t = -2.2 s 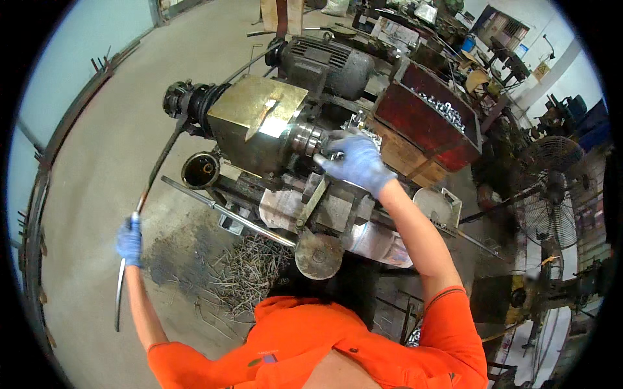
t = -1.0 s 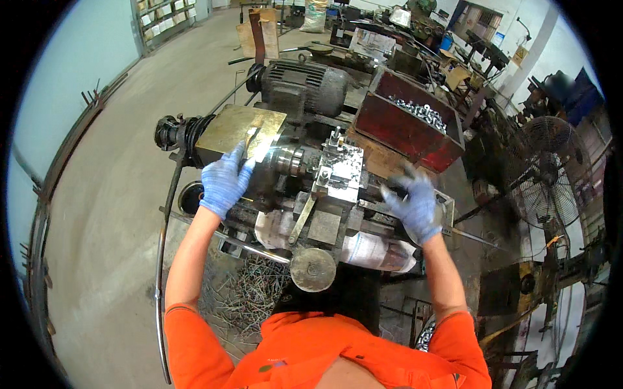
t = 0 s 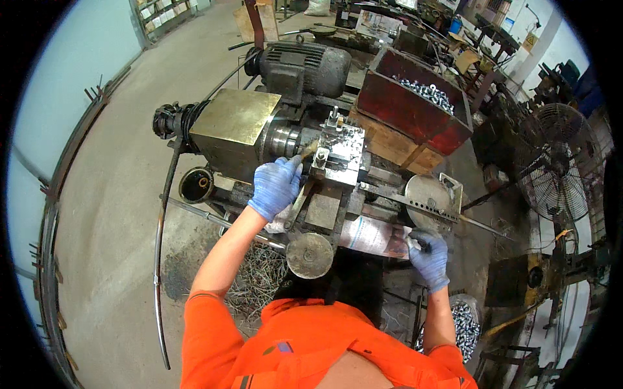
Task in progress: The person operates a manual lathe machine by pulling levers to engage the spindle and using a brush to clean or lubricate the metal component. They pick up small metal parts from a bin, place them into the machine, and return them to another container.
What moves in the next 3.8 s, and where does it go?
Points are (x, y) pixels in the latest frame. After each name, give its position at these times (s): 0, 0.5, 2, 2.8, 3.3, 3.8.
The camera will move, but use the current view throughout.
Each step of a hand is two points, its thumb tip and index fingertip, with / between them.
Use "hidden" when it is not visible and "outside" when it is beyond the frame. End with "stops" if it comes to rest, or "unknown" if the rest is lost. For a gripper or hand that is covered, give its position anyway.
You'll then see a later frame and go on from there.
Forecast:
wooden-handled brush: (301, 158) (242, 119) (235, 127) stops
small shiny metal fitting: hidden hidden hidden (375, 234) (354, 217) (309, 162)
left hand: (299, 168)/(298, 161) (235, 141)/(232, 128) (242, 203)/(239, 206) (374, 232)/(377, 216) (350, 209)/(363, 197) (243, 192)/(252, 179)
right hand: (408, 242)/(412, 236) (426, 257)/(433, 257) (453, 305)/(458, 311) (363, 270)/(369, 244) (344, 251)/(348, 234) (310, 188)/(315, 176)

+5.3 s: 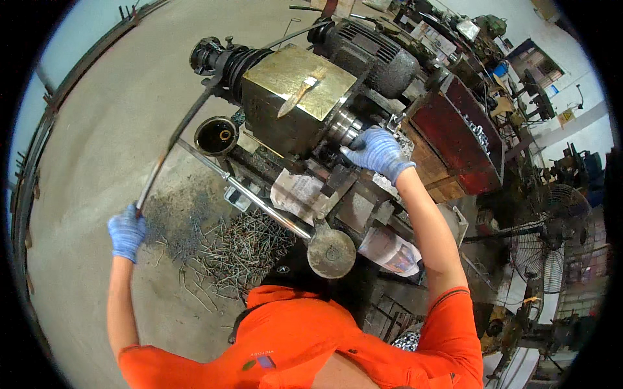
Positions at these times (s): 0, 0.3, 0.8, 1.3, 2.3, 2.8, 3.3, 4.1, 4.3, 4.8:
long curved clamping lever: (154, 175) (133, 148) (153, 166) stops
wooden-handled brush: (301, 92) (301, 92) (301, 92) (330, 136) (310, 90) stops
chrome cross-slide lever with round hub: (245, 193) (245, 193) (245, 193) (245, 193) (245, 193) hidden hidden (229, 186) stops
steel feed lever with disc: (470, 265) (470, 265) (470, 265) (470, 265) (468, 261) (461, 300) (445, 288) (435, 307) stops
lathe carriage with steel tool block: (388, 155) (388, 155) (388, 155) (388, 155) (388, 155) (391, 158) (407, 162) (371, 149) stops
small shiny metal fitting: (356, 139) (358, 140) (371, 141) (371, 141) hidden hidden hidden hidden hidden hidden
left hand: (138, 214)/(133, 206) (109, 178)/(108, 168) (216, 117)/(204, 96) (328, 141)/(325, 129) (201, 186)/(193, 196) (280, 182)/(271, 190) (200, 150)/(199, 162) (200, 146)/(202, 153) stops
right hand: (346, 155)/(361, 148) (344, 150)/(363, 149) (417, 193)/(422, 187) (423, 276)/(426, 273) (461, 266)/(472, 261) (445, 286)/(455, 285) (453, 316)/(458, 318) (431, 351)/(435, 355) stops

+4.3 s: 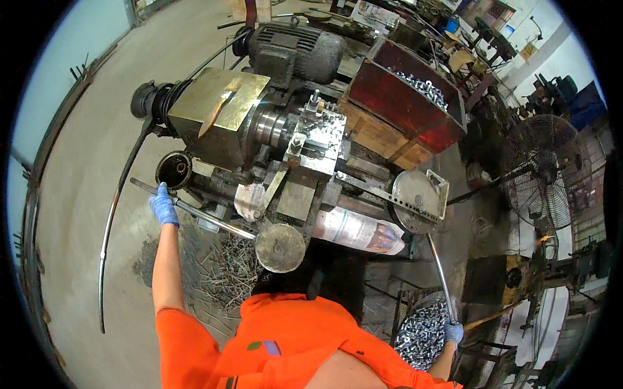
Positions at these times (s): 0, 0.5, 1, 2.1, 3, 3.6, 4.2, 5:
right hand: (448, 323)/(454, 326) (446, 325)/(452, 326) (445, 327)/(451, 327) (442, 328)/(449, 330) (441, 329)/(447, 333) (439, 331)/(446, 332) (436, 335)/(446, 335) (436, 334)/(443, 338)

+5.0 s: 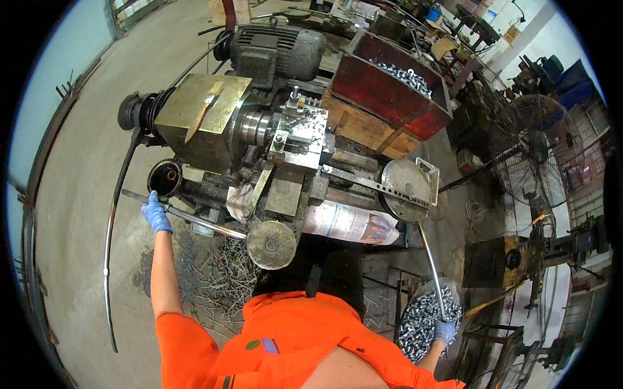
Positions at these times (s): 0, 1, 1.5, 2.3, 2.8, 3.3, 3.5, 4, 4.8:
long curved clamping lever: (111, 221) (111, 221) (111, 221) (111, 221) (111, 221) (113, 220) (110, 217) (131, 232) (123, 238)
steel feed lever with disc: (433, 266) (441, 266) (455, 205) stops
small shiny metal fitting: hidden hidden (268, 130) (268, 130) (268, 130) (268, 130) (268, 130) (260, 129) (381, 69)
left hand: (154, 190)/(157, 195) (150, 193)/(155, 198) (156, 193)/(161, 200) (201, 228)/(196, 226) (142, 227)/(141, 223) (110, 242)/(107, 243) (107, 235)/(106, 240) (140, 249)/(135, 261) (143, 181)/(128, 168)
right hand: (439, 321)/(446, 324) (441, 272)/(452, 267) (442, 202)/(457, 195) (425, 220)/(429, 222) (282, 115)/(297, 114) (280, 122)/(299, 121) (276, 104)/(286, 107) (249, 142)/(269, 134) (369, 70)/(383, 63)

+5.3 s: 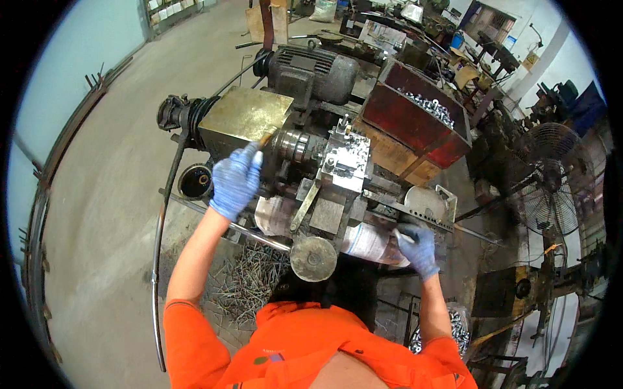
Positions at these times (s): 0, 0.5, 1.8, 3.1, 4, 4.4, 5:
wooden-handled brush: (258, 147) (287, 170) (250, 125) stops
chrome cross-slide lever with round hub: (234, 227) (234, 227) (211, 221) (228, 223) (222, 221) stops
small shiny metal fitting: hidden hidden hidden (457, 300) (343, 227) (322, 219) (314, 152)
left hand: (260, 155)/(258, 143) (299, 178)/(298, 171) (225, 202)/(220, 204) (244, 208)/(239, 207) (340, 224)/(335, 228) (317, 218)/(314, 219) (152, 249)/(145, 240)
right hand: (396, 234)/(400, 228) (405, 249)/(408, 244) (442, 317)/(449, 320) (453, 299)/(455, 298) (337, 255)/(336, 237) (323, 245)/(317, 228) (303, 165)/(321, 157)

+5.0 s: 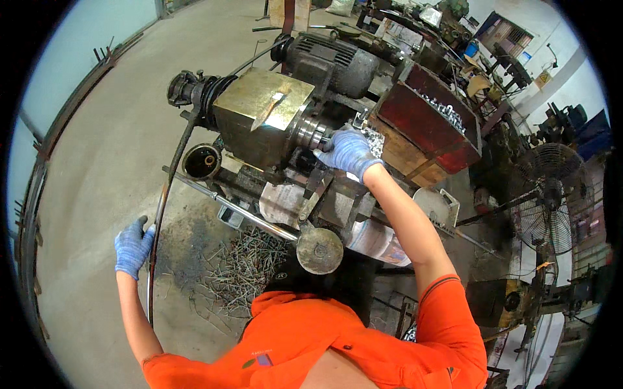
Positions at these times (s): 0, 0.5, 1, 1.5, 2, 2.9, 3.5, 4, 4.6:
long curved clamping lever: (159, 219) (157, 220) (157, 215) (125, 183) (139, 195) stops
steel feed lever with disc: (474, 242) (474, 242) (474, 242) (474, 242) (474, 242) (473, 241) (467, 273) (447, 292) (448, 292)
lathe carriage with steel tool block: (368, 148) (368, 148) (368, 148) (368, 148) (368, 148) (368, 148) (357, 151) (352, 149) (351, 148)
left hand: (150, 227)/(144, 217) (158, 246)/(149, 246) (158, 250)/(150, 253) (107, 213)/(104, 205) (131, 226)/(125, 226) (204, 207)/(200, 205) (181, 171)/(185, 182) (189, 172)/(191, 175) (189, 170)/(191, 174)
right hand: (317, 155)/(334, 148) (313, 154)/(329, 145) (308, 153)/(329, 147) (311, 151)/(330, 148) (410, 160)/(415, 158) (464, 246)/(474, 238) (460, 273)/(467, 271) (451, 337)/(455, 340) (449, 339)/(452, 343)

